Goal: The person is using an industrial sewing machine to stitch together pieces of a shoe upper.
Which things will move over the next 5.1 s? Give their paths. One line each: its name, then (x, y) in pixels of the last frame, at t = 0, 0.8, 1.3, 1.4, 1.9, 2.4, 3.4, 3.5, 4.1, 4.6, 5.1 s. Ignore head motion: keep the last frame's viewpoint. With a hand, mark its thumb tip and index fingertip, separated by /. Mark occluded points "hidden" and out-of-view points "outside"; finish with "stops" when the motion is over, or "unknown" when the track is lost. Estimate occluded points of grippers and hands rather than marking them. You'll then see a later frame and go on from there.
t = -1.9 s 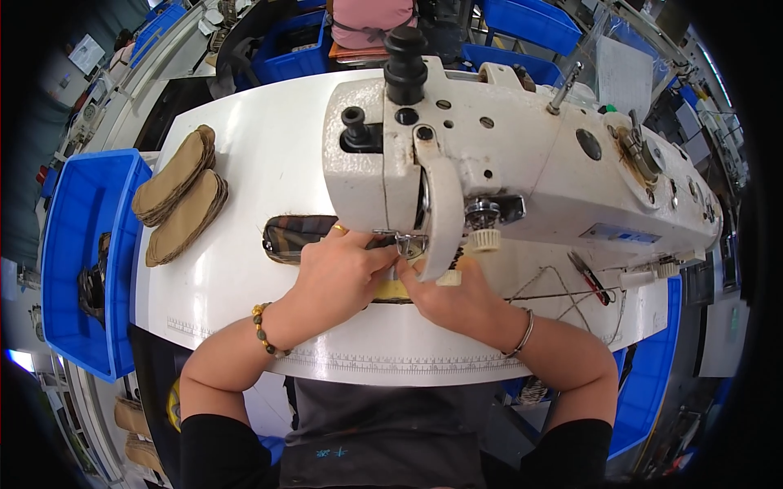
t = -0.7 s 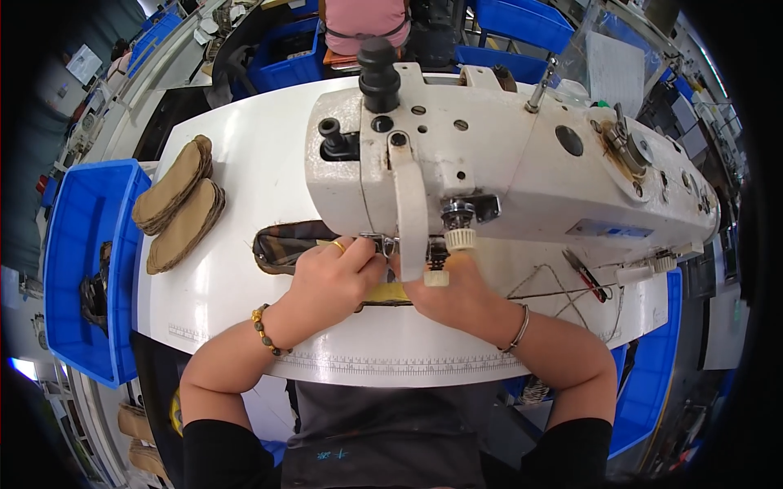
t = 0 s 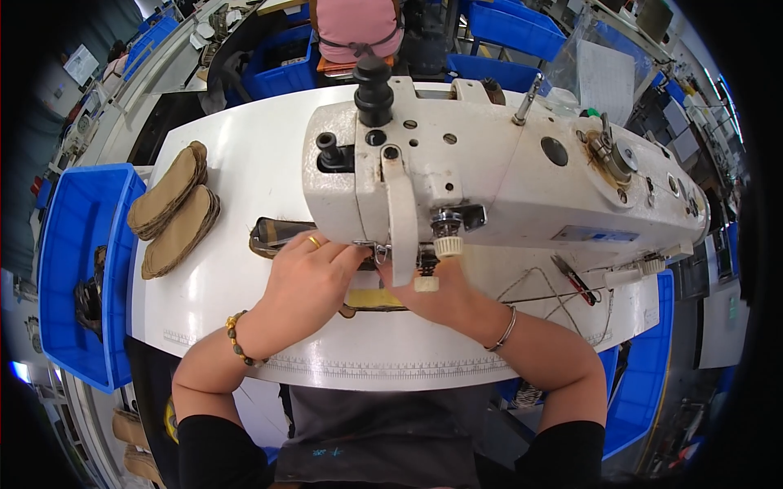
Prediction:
plaid fabric piece with tan lining: (306, 241) (331, 274) (337, 285) (337, 285) (332, 284) (332, 286) (341, 299) (341, 301) (344, 310) (362, 317) (358, 318)
left hand: (346, 278)/(355, 255) (343, 254)/(358, 242) (364, 278)/(371, 264) (363, 276)/(371, 261) (357, 281)/(373, 263) (360, 286)/(378, 265) (357, 278)/(378, 258) (356, 279)/(375, 260) (360, 278)/(366, 260) (349, 279)/(368, 261) (351, 283)/(375, 262)
right hand: (383, 271)/(388, 262) (400, 291)/(387, 277) (392, 284)/(395, 279) (393, 286)/(396, 279) (395, 295)/(391, 274) (396, 292)/(390, 274) (397, 284)/(395, 273) (393, 280)/(392, 276) (397, 281)/(406, 282) (393, 286)/(382, 277) (390, 307)/(380, 293)

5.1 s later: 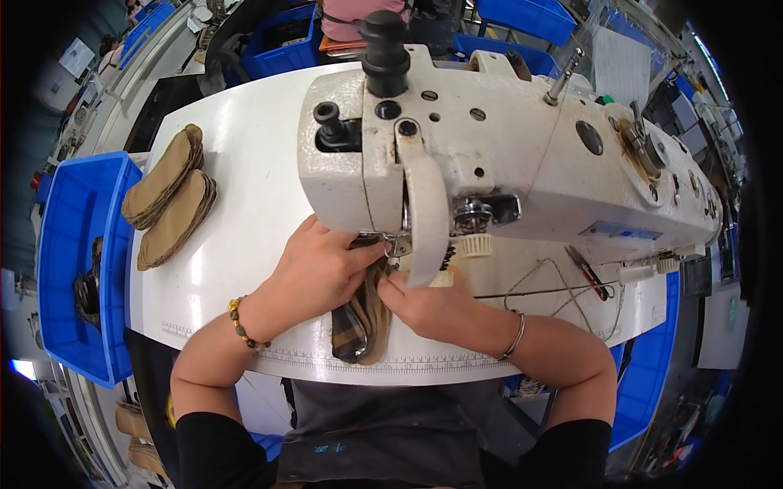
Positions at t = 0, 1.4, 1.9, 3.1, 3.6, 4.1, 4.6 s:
plaid fabric piece with tan lining: (362, 308) (361, 310) (370, 297) (370, 279) (371, 261) (358, 252) (359, 250)
left hand: (355, 271)/(381, 249) (369, 278)/(386, 256) (371, 307)/(386, 285) (370, 292)/(387, 276) (369, 279)/(379, 256) (359, 300)/(371, 283) (369, 303)/(386, 292)
right hand: (397, 296)/(386, 282) (401, 310)/(400, 301) (398, 338)/(404, 324) (400, 322)/(401, 309) (403, 305)/(398, 284) (401, 316)/(396, 299) (399, 331)/(396, 311)

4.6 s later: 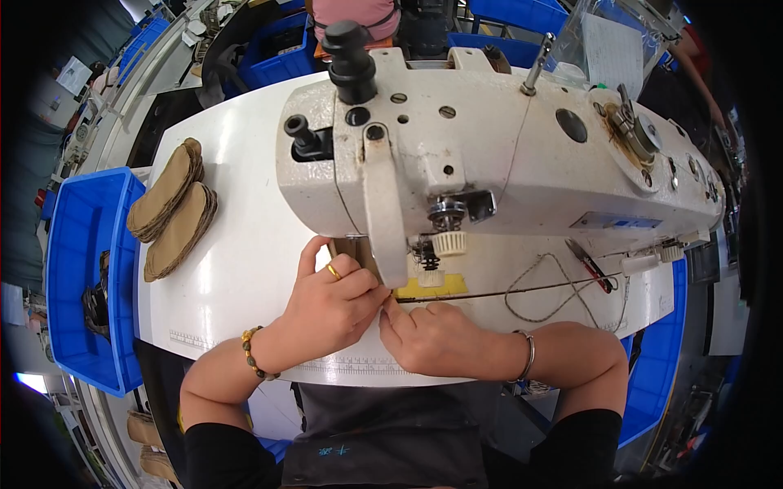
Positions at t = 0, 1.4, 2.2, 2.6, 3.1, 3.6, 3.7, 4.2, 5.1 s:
plaid fabric piece with tan lining: (357, 253) (330, 218) (325, 223) (321, 215) (321, 214) (315, 213) (314, 214) (310, 215) (317, 212)
left hand: (369, 305)/(385, 294) (345, 269)/(344, 243) (362, 276)/(369, 255) (374, 263)/(379, 252) (379, 265)/(382, 252) (373, 261)/(381, 250) (371, 259)/(381, 248) (367, 264)/(378, 248) (359, 262)/(369, 247)
right hand: (401, 333)/(396, 312) (377, 287)/(385, 276) (399, 292)/(387, 273) (404, 292)/(390, 273) (404, 291)/(390, 273) (405, 288)/(388, 269) (407, 287)/(389, 269) (413, 281)/(402, 269) (412, 259)/(400, 252)

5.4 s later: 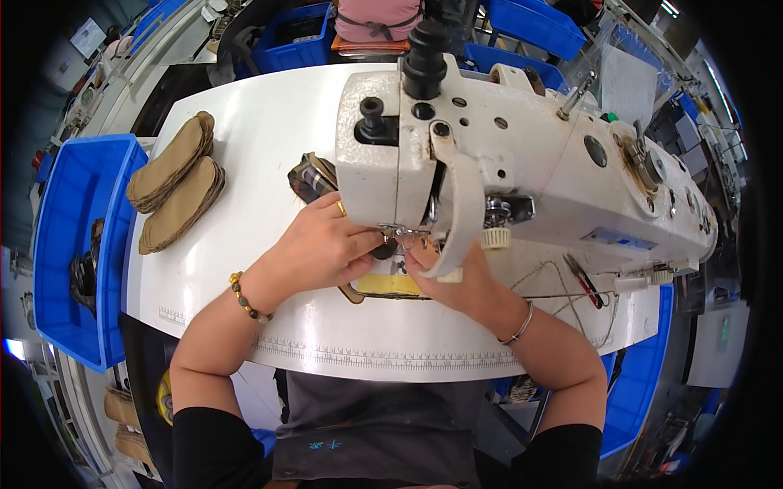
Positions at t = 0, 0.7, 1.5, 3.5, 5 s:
plaid fabric piece with tan lining: (330, 198) (334, 199) (321, 210) (389, 338) hidden
left hand: (364, 257)/(377, 240) (371, 254)/(384, 240) (371, 257)/(379, 242) (419, 391)/(442, 396) (313, 280)/(304, 264)
right hand: (416, 255)/(407, 246) (414, 256)/(407, 246) (407, 258)/(411, 262) (459, 355)/(450, 357) outside

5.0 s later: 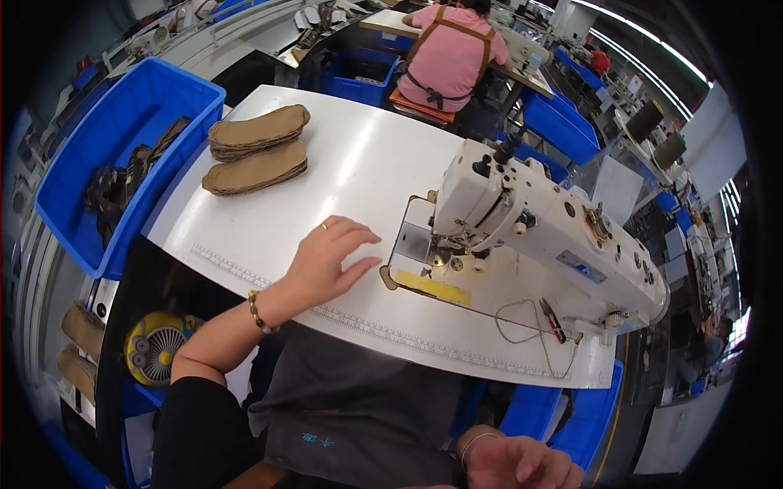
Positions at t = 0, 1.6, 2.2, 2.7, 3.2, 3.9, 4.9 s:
stack of tan fabric panels: (256, 170) (247, 167) (323, 204) (320, 196) stops
bundle of plaid fabric pieces: hidden (106, 182) (103, 128) (192, 199) (187, 192) (189, 203) (189, 203)
bundle of tan-lined plaid fabric pieces: hidden (131, 180) (131, 180) (131, 180) (131, 180) (127, 179) (101, 144)
left hand: (371, 258)/(373, 242) (115, 195)/(109, 192) (97, 163)/(96, 140) (182, 243)/(193, 210) (179, 177)/(176, 150) (146, 156)/(131, 160) (98, 166)/(97, 168)
right hand: outside (256, 220)/(256, 176) (331, 263)/(336, 218) stops

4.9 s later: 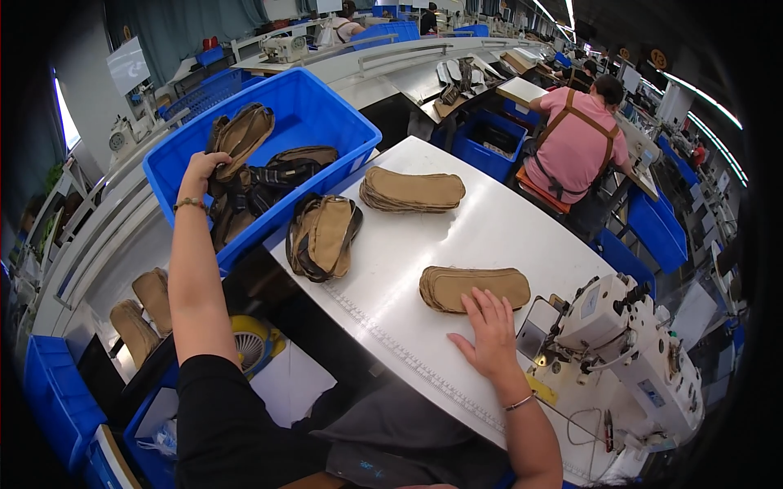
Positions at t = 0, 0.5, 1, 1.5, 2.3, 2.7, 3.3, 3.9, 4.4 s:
stack of tan fabric panels: (475, 289) (475, 289) (475, 289) (475, 289) (475, 289) (465, 258) (428, 224) (450, 236) (450, 236)
bundle of tan-lined plaid fabric pieces: (240, 139) (306, 202) (320, 206) stops
plaid fabric piece with zipper: hidden hidden (334, 196) (362, 178) (489, 381) (474, 398) (480, 406) (486, 406) (513, 408)
single tan fabric panel: hidden hidden hidden hidden hidden hidden (423, 217) (513, 358) (517, 364)
left hand: (230, 159)/(228, 159) (323, 208)/(326, 190) (335, 216)/(324, 198) (337, 194)/(341, 182) (461, 393)/(487, 371) (454, 286)/(463, 250) (425, 230)/(427, 224) (497, 385)/(497, 379) (490, 395)/(485, 401)
right hand: (452, 335)/(468, 297) (452, 334)/(468, 296) (451, 332)/(466, 296) (457, 290)/(456, 290) (513, 385)/(511, 374) (506, 394)/(506, 384) (511, 398)/(509, 390) (519, 401)/(518, 394) (514, 418)/(523, 385)

